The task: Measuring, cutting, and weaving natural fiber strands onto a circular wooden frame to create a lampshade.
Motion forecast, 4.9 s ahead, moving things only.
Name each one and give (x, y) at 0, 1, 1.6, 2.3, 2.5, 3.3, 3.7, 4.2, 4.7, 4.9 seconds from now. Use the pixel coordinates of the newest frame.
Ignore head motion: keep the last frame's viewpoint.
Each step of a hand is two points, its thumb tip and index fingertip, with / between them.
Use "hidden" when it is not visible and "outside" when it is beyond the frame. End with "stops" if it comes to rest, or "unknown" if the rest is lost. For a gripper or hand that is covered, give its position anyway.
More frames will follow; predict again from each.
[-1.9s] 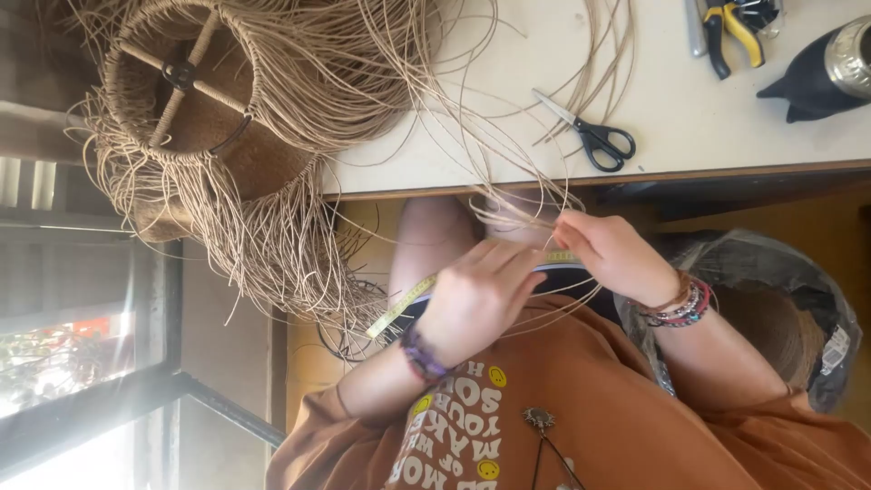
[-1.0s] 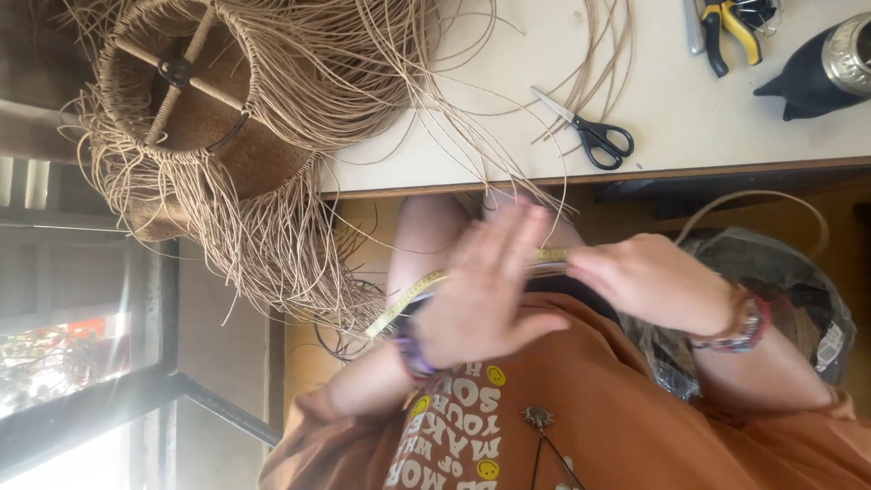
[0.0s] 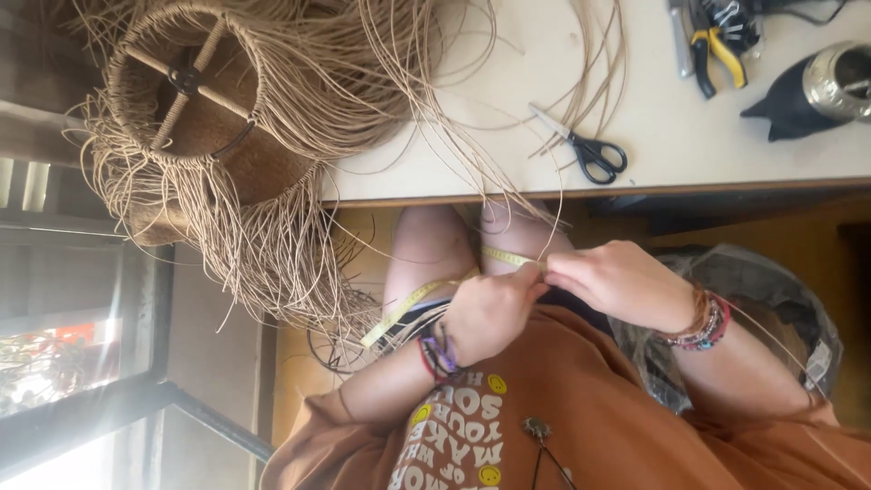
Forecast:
black-handled scissors: (578, 143) (578, 143) (581, 136) (586, 286) (555, 261) (547, 260) (564, 229) (576, 132) stops
bunch of tan fiber strands: (544, 272) (537, 262) (516, 225) (480, 213) (501, 222) (524, 258) (506, 237) (522, 272) (498, 194) (515, 197)
left hand: (542, 291)/(533, 286) (502, 272)/(483, 277) (514, 229)/(513, 242) (478, 216)/(482, 212) (497, 227)/(500, 222) (520, 264)/(526, 287) (501, 246)/(511, 267) (520, 276)/(525, 299) (497, 201)/(521, 201) (514, 204)/(538, 205)
right hand: (556, 280)/(538, 270) (586, 263)/(602, 269) (604, 166)/(607, 126) (585, 317)/(567, 294) (558, 295)/(537, 277) (551, 294)/(542, 297) (557, 269)/(551, 251) (591, 157)/(593, 137) (534, 240)/(518, 236) (529, 237)/(512, 232)

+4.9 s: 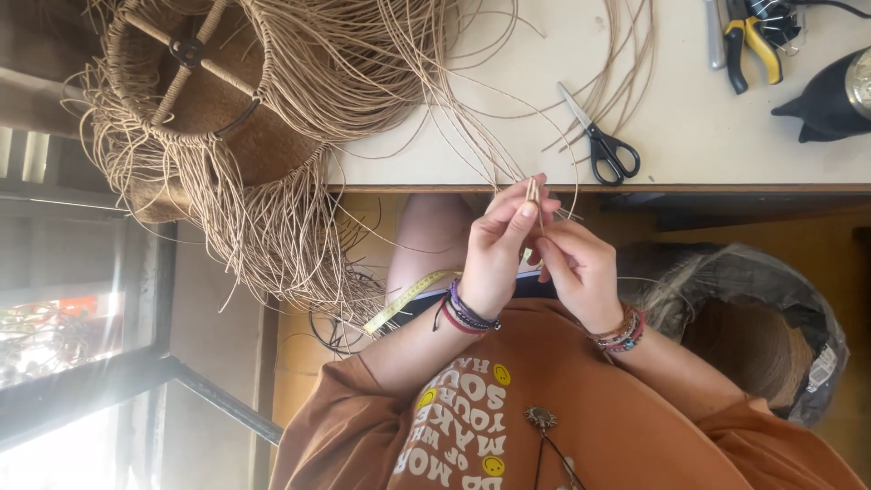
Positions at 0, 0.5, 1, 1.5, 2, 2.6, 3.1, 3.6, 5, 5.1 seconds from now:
bunch of tan fiber strands: (532, 197) (545, 202) (462, 226) (547, 290) (527, 253) (555, 277) (510, 257) (557, 262) (529, 219) (530, 216)
left hand: (532, 205)/(556, 207) (541, 211)/(560, 220) (340, 182)/(356, 180) (554, 287)/(559, 227) (384, 253)/(387, 256) (495, 286)/(514, 275) (426, 251)/(427, 225) (484, 272)/(492, 274) (520, 231)/(512, 239) (519, 230)/(511, 238)
right hand: (544, 238)/(527, 233) (535, 233)/(522, 242) (578, 263)/(575, 289) (548, 266)/(547, 279) (665, 267)/(669, 284) (607, 283)/(619, 289) (615, 280)/(633, 284) (623, 275)/(634, 279) (610, 172)/(620, 138) (611, 174)/(625, 143)

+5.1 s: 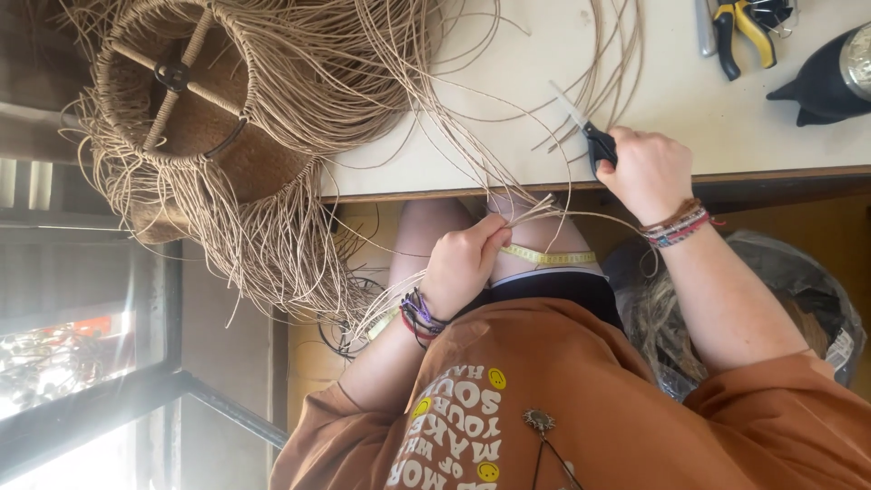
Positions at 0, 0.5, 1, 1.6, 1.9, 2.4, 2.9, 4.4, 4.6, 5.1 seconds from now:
black-handled scissors: (593, 135) (592, 271) (575, 258) (569, 267) (567, 267) (586, 236) (662, 136) stops
bunch of tan fiber strands: (520, 219) (499, 207) (524, 245) (527, 264) (529, 263) (511, 238) (520, 256) (510, 288) (526, 259) (521, 135)
left hand: (509, 234)/(502, 242) (488, 222)/(489, 226) (500, 254)/(505, 247) (510, 280)/(521, 304) (510, 279)/(521, 302) (499, 252)/(512, 276) (505, 269)/(515, 293) (463, 210)/(472, 226) (422, 119)/(436, 133) outside
right hand: (603, 170)/(616, 138) (606, 306)/(577, 285) (566, 296)/(560, 270) (591, 293)/(561, 294) (595, 300)/(560, 289) (579, 270)/(577, 259) (655, 159)/(664, 147) (567, 254)/(554, 262) (561, 283)/(555, 299) (625, 177)/(667, 187)

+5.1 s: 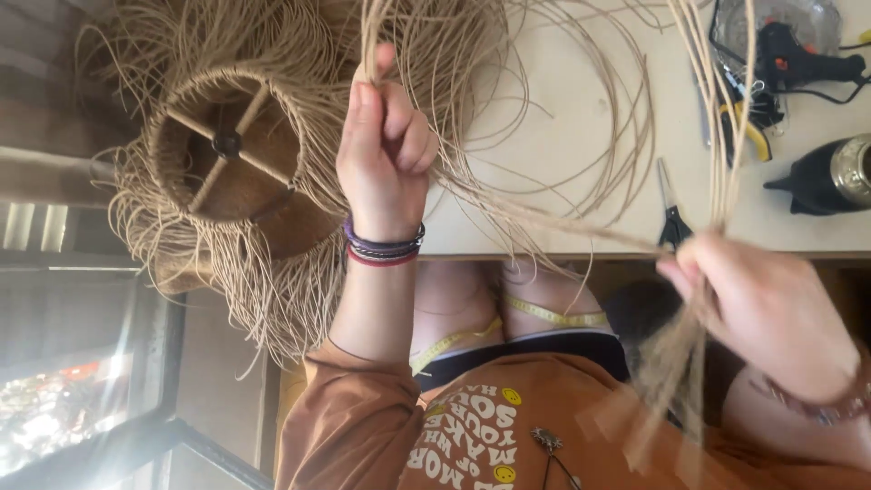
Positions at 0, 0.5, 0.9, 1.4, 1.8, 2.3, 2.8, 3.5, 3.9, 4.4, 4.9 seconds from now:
yellow measuring tape: (490, 328) (490, 328) (490, 328) (490, 328) (490, 328) (498, 334) (589, 395) (587, 370) (584, 369) (574, 354) (579, 357)
bunch of tan fiber strands: (558, 222) (607, 79) (660, 106) (634, 163) stops
single long tan fiber strand: hidden hidden hidden hidden (608, 313) (582, 331) (575, 355) (594, 318) (599, 316) (590, 324) (573, 326)
left hand: (365, 86)/(391, 51) (489, 209)/(508, 197) (500, 267)/(512, 260) (517, 275)/(514, 245) (471, 316)/(465, 312) (467, 337)/(459, 325) (576, 414)/(598, 401) (578, 399)/(575, 386) (553, 362)/(550, 351) (584, 347)/(580, 319) (556, 317)/(557, 310)
right hand: (665, 278)/(706, 291) (591, 165)/(592, 84) (636, 197)/(720, 97) (683, 268)/(697, 295) (632, 331)/(620, 337) (586, 349)/(575, 352) (579, 362)/(579, 381) (629, 341)/(614, 340) (615, 337)/(603, 324) (593, 340)/(589, 344) (595, 344)/(584, 324)

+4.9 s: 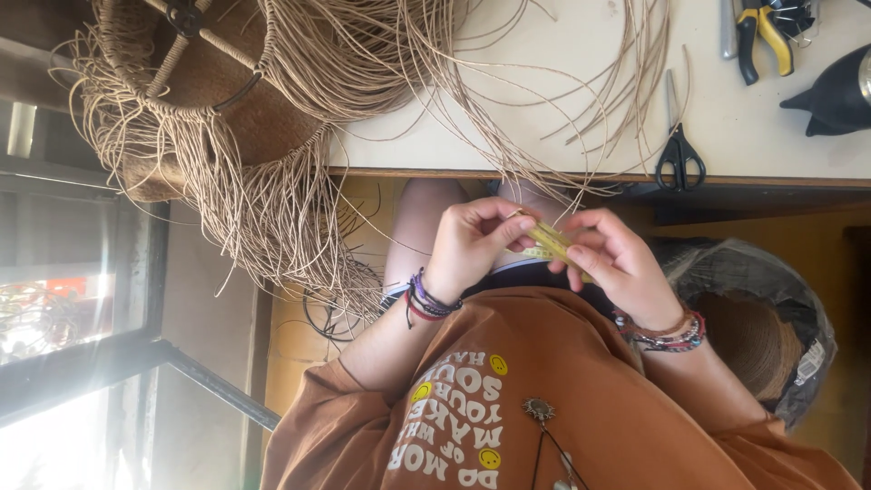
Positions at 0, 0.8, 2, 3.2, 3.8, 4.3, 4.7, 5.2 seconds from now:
yellow measuring tape: (547, 242) (535, 253) (540, 249) (561, 268) (438, 244) (559, 257) (565, 274) (584, 271)
single long tan fiber strand: (551, 231) (541, 284) (548, 277) (561, 263) (567, 275) (559, 250) (562, 270) (584, 263)
left hand: (533, 221)/(535, 216) (543, 295)/(525, 273) (551, 287)/(539, 283) (478, 258)/(479, 256) (566, 282)/(558, 279) (477, 249)/(475, 253) (567, 281)/(561, 265) (509, 258)/(508, 263)
right hand: (572, 250)/(563, 231) (548, 286)/(536, 289) (553, 288)/(552, 296) (665, 280)/(647, 276) (574, 285)/(572, 288) (652, 258)/(637, 251) (585, 276)/(581, 274) (656, 269)/(644, 264)

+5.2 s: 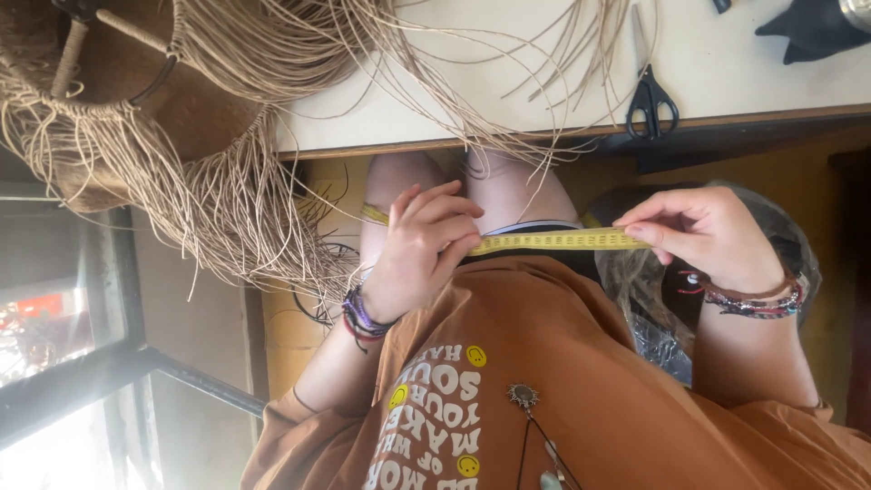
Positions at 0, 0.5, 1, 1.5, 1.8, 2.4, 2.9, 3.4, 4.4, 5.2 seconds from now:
black-handled scissors: (646, 78) (646, 78) (646, 78) (646, 78) (646, 78) (646, 78) (646, 78) (646, 78) (638, 113) (568, 236)
yellow measuring tape: (555, 241) (541, 237) (542, 238) (541, 236) (540, 235) (544, 255) (582, 248) (444, 223) stops
single long tan fiber strand: (555, 233) (547, 229) (553, 231) (554, 230) (553, 230) (556, 249) (554, 239) (589, 241) (593, 175) (572, 211)
left hand: (475, 236)/(476, 241) (445, 232)/(454, 233) (433, 232)/(437, 241) (426, 230)/(428, 240) (425, 232)/(429, 241) (440, 258)/(440, 273) (473, 261)/(475, 246) (585, 250)/(575, 248) (555, 180)/(557, 209) (545, 215)/(547, 243)
right hand: (630, 231)/(618, 226) (645, 231)/(629, 226) (663, 231)/(648, 230) (673, 233)/(660, 232) (672, 232)/(661, 234) (667, 240)/(662, 246) (667, 242)/(655, 245) (599, 242)/(595, 242) (643, 152)/(662, 124) (557, 296)/(553, 245)

